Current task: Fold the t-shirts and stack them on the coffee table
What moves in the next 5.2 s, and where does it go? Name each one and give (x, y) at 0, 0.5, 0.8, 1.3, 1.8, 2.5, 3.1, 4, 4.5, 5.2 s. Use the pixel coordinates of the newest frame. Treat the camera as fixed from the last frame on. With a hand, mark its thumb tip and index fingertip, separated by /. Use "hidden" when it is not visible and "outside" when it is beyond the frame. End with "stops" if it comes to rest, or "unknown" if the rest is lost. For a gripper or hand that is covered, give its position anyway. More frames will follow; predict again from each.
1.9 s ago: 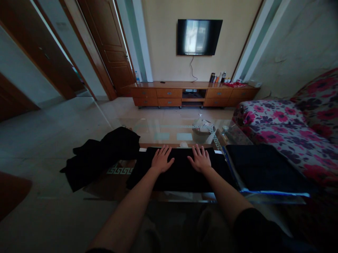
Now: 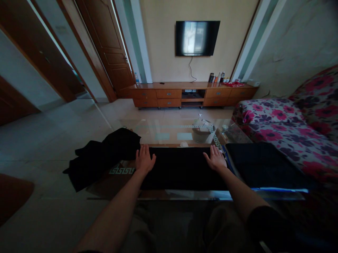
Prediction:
black t-shirt with white tags: (180, 169) (180, 169) (180, 169) (180, 169) (180, 169) (180, 169) (183, 171) (181, 164) (173, 167) (171, 168)
left hand: (154, 155)/(149, 146) (156, 156)/(154, 147) (166, 160)/(166, 151) (181, 171)/(182, 160) (175, 169)/(175, 159) (148, 165)/(137, 163) (156, 160)/(153, 160) (186, 170)/(186, 165) unknown
right hand: (205, 154)/(212, 147) (205, 154)/(210, 146) (198, 158)/(200, 148) (187, 165)/(189, 153) (186, 167)/(188, 156) (187, 167)/(188, 157) (179, 162)/(179, 159) (181, 147)/(180, 147) (188, 155)/(187, 154) (192, 158)/(193, 154)

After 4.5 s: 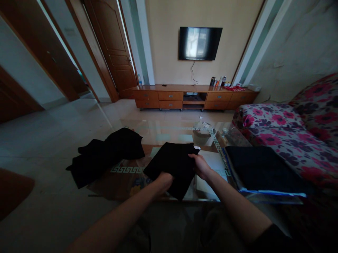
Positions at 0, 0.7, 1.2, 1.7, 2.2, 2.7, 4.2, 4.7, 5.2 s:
right hand: (188, 155)/(187, 154) (192, 158)/(194, 154) (196, 163)/(194, 157) (196, 164)/(195, 159) (195, 168)/(195, 163) (197, 174)/(197, 170) (189, 165)/(188, 164) unknown

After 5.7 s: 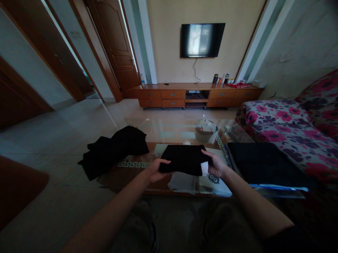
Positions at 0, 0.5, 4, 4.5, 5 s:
black t-shirt with white tags: (184, 159) (179, 154) hidden (264, 161) (264, 161)
left hand: (171, 162)/(174, 158) (186, 167)/(189, 169) (183, 231)/(181, 223) (164, 157)/(165, 157) (122, 152)/(120, 150)

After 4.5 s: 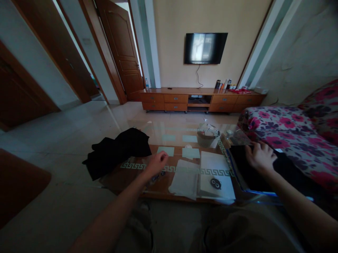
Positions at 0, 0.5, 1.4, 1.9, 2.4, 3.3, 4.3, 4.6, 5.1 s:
black t-shirt with PARIS print: (117, 151) (120, 149) (188, 167) (189, 174) (187, 173) (181, 189) stops
left hand: (167, 159)/(168, 160) (126, 154)/(124, 151) unknown
right hand: (247, 147)/(252, 144) (210, 159)/(208, 155) (210, 153)/(203, 159) (202, 161)/(203, 151) (207, 161)/(210, 151) (191, 217)/(183, 216) (195, 174)/(193, 169) (198, 176)/(196, 157) (205, 176)/(200, 159)

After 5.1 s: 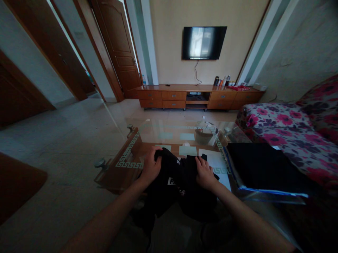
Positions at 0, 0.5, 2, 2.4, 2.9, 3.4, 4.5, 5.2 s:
black t-shirt with PARIS print: (175, 187) (174, 191) (183, 229) (178, 231) (173, 190) (179, 163) stops
left hand: (159, 156)/(161, 151) (158, 157)/(160, 151) (75, 150)/(91, 144) (15, 145)/(44, 134) outside (119, 112)/(123, 109) (154, 133)/(153, 132) (160, 135)/(159, 132)
right hand: (201, 174)/(196, 158) (192, 175)/(191, 164) (315, 180)/(322, 189) (317, 164)/(320, 174) unknown

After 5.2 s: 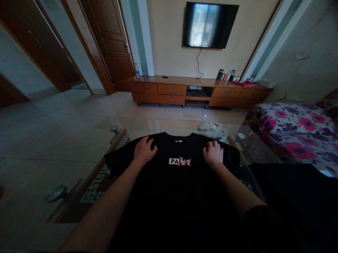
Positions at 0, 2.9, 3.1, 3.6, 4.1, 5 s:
black t-shirt with PARIS print: (180, 190) (177, 199) (177, 200) (178, 210) stops
left hand: (155, 146)/(154, 140) (119, 163)/(111, 165) (118, 161)/(114, 162) (143, 182)/(153, 172) (149, 191)/(149, 172) (127, 176)/(123, 164)

